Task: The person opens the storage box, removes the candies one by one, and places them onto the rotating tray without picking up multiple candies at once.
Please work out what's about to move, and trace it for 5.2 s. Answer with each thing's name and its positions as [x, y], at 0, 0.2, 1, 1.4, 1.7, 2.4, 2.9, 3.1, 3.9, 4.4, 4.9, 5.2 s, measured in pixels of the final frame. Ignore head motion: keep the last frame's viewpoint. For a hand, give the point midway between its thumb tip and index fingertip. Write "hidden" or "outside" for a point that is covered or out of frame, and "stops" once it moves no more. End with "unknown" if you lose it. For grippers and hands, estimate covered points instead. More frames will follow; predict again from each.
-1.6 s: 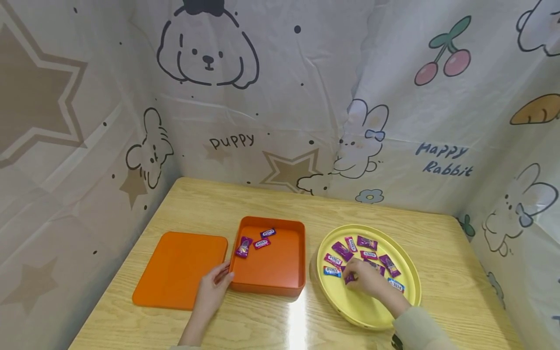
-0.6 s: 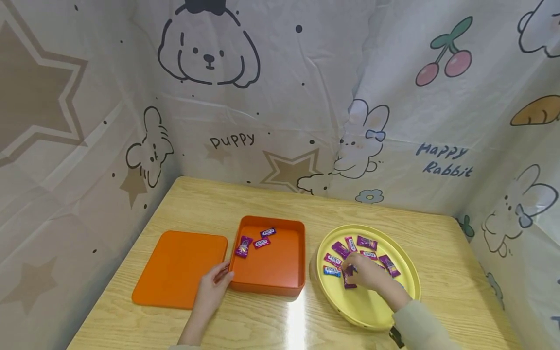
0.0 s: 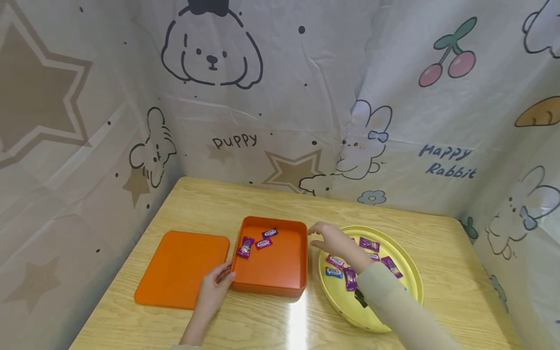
small pink candy with white label: [263, 243] [263, 243] [263, 243] [260, 244] [260, 246] [261, 249] [261, 240] [264, 240] [332, 256] [367, 276] [371, 287] [371, 287]
right hand: [302, 237] [286, 235] [258, 240] [256, 242] [256, 244] [256, 246] [255, 241] [258, 241] [322, 255] [355, 273] [362, 283] [361, 283]

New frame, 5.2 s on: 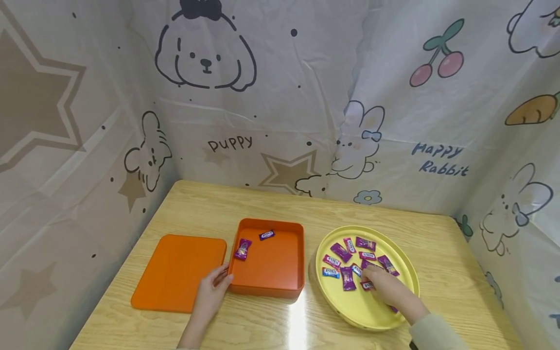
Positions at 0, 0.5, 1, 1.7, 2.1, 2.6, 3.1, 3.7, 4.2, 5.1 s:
small dark blue candy with white label: [266, 234] [266, 234] [266, 234] [266, 234] [266, 234] [262, 237] [263, 237] [268, 241] [270, 242] [278, 241]
right hand: [358, 283] [357, 282] [339, 250] [276, 232] [260, 234] [257, 238] [260, 237] [264, 238] [266, 237] [270, 240]

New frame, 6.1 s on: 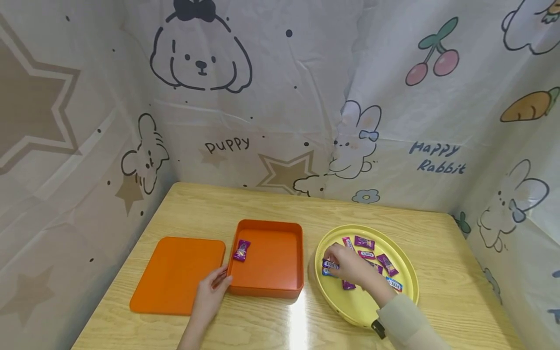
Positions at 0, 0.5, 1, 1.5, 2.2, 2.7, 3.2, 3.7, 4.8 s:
small dark blue candy with white label: [331, 264] [332, 284] [331, 289] stops
right hand: [319, 262] [323, 280] [324, 285] [323, 285] [303, 251] [264, 240] [242, 242] [237, 249] [240, 255]

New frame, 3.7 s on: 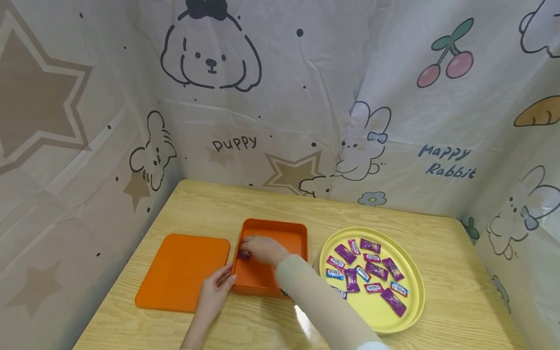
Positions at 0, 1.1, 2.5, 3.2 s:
purple wrapped candy: [245, 254] [246, 259] [318, 260] [365, 297]
right hand: [242, 248] [244, 254] [309, 259] [355, 294]

